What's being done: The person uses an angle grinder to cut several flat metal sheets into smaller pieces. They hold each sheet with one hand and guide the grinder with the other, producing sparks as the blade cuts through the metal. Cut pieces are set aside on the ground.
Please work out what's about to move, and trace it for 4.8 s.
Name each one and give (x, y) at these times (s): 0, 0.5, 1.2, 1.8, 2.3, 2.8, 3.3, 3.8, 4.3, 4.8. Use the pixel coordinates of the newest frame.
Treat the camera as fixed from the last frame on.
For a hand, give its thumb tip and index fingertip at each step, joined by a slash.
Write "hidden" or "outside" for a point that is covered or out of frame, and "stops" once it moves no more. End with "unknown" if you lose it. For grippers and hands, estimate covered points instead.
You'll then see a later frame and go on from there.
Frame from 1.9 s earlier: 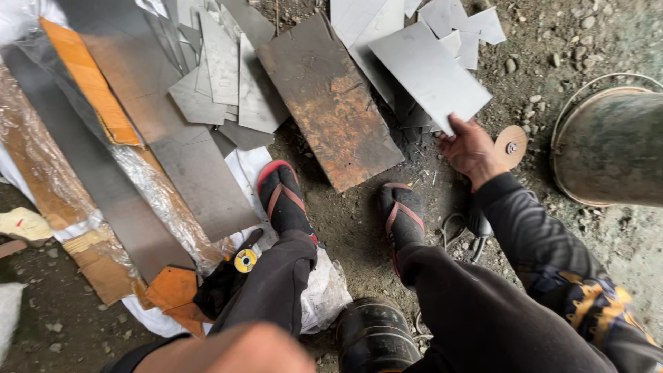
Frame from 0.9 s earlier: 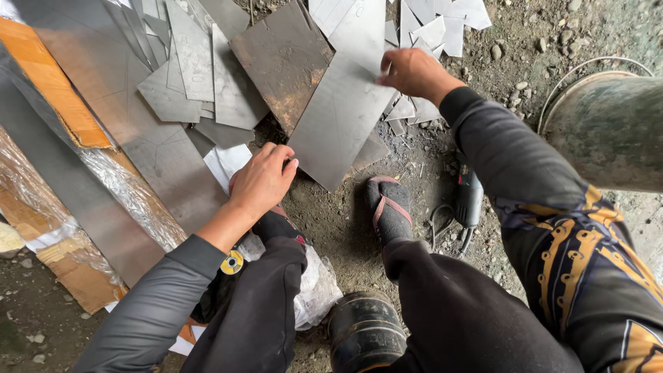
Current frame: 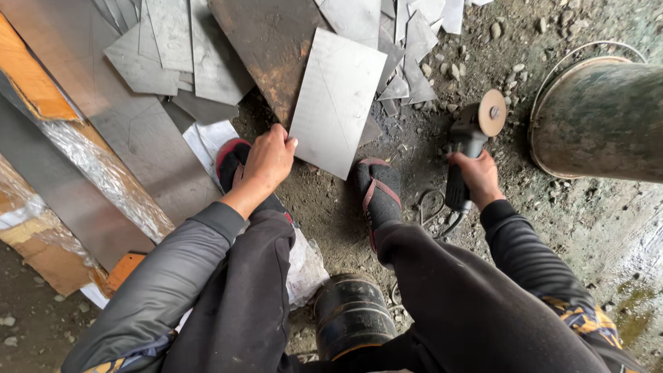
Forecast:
rectangular metal sheet: (337, 102) (331, 107) (331, 120) (327, 123) (323, 123) stops
angle grinder: (468, 147) (458, 170) (421, 202) (409, 189) (385, 169) (381, 167) (377, 166) (375, 167) (383, 162) (382, 157)
left hand: (296, 138)/(283, 139) (280, 133)/(270, 135) (288, 136)/(278, 136) (292, 126)/(277, 134) (289, 122)/(275, 128) stops
right hand: (449, 157)/(461, 153) (470, 179)/(470, 145) (502, 183)/(449, 183) (503, 165)/(446, 177) (447, 141)/(444, 150) (444, 137)/(441, 149) (441, 137)/(439, 146) (443, 135)/(441, 146) (447, 130)/(445, 141) (444, 126)/(448, 135)

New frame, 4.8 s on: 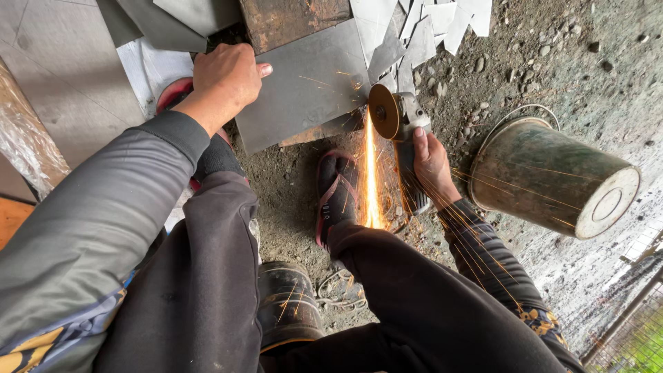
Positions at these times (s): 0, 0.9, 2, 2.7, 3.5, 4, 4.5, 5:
angle grinder: (408, 144) (410, 144) (409, 137) (409, 136) (407, 131) (408, 130) (405, 129) (403, 126)
right hand: (419, 131)/(412, 140) (422, 132)/(413, 139) (421, 125)/(413, 132) (420, 121)/(414, 129) (419, 116)/(412, 134) (422, 116)/(409, 128) (420, 113)/(411, 123) (418, 113)/(415, 130)

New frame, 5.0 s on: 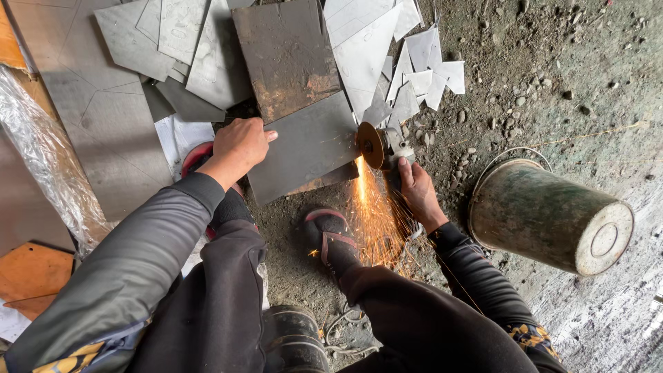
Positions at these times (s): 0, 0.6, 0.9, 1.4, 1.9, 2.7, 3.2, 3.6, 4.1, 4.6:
right hand: (404, 160)/(404, 175) (403, 159)/(402, 177) (403, 160)/(399, 173) (402, 158)/(398, 170) (400, 157)/(397, 171) (401, 155)/(396, 166) stops

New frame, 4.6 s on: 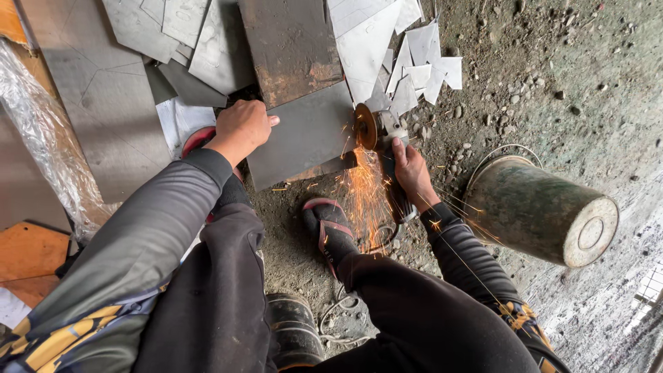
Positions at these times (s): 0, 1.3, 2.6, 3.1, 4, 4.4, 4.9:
rectangular metal sheet: (301, 135) (320, 103) (328, 65) (330, 68) stops
angle grinder: (391, 155) (393, 205) (395, 169) (380, 164) stops
left hand: (277, 117)/(258, 121) (296, 100)/(282, 110) (297, 115)/(285, 61) (298, 108)/(286, 53) (291, 92)/(294, 55) stops
right hand: (396, 141)/(394, 155) (413, 188)/(395, 189) (402, 159)/(407, 171) (387, 149)/(388, 161) stops

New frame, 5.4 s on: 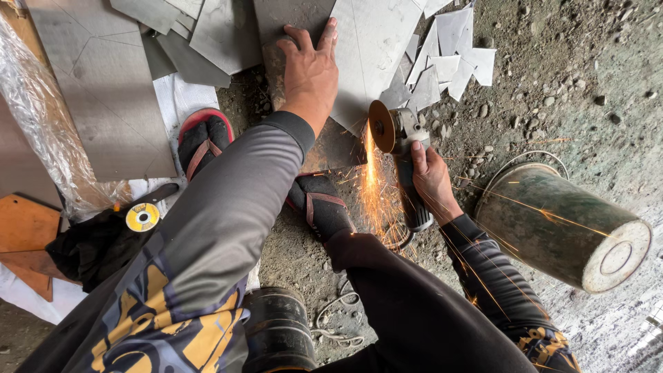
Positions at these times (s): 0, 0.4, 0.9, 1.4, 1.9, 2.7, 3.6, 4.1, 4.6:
right hand: (416, 145)/(417, 166) (416, 140)/(418, 160) (416, 137)/(415, 155) (414, 147)/(414, 166) (413, 148)/(409, 163) (414, 139)/(411, 155) (414, 135)/(410, 148) (413, 140)/(410, 154) (413, 134)/(408, 144)

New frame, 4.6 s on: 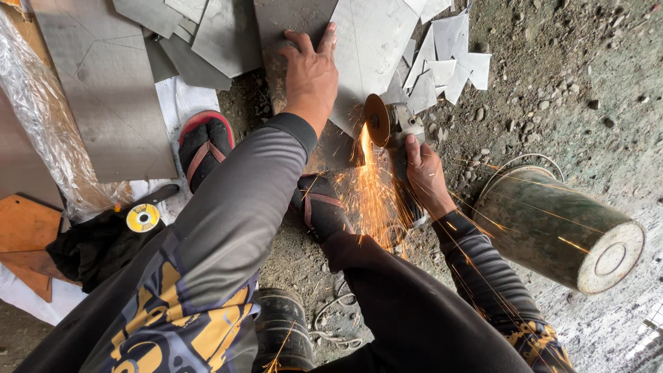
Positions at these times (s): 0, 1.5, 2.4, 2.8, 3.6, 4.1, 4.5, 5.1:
angle grinder: (402, 153) (402, 153) (402, 146) (402, 147) (401, 145) (401, 143) stops
right hand: (411, 138)/(406, 148) (411, 137)/(408, 157) (412, 130)/(407, 140) (410, 130)/(409, 151) (410, 129)/(406, 144) (410, 125)/(406, 140) (408, 124)/(403, 136) (409, 120)/(405, 134)

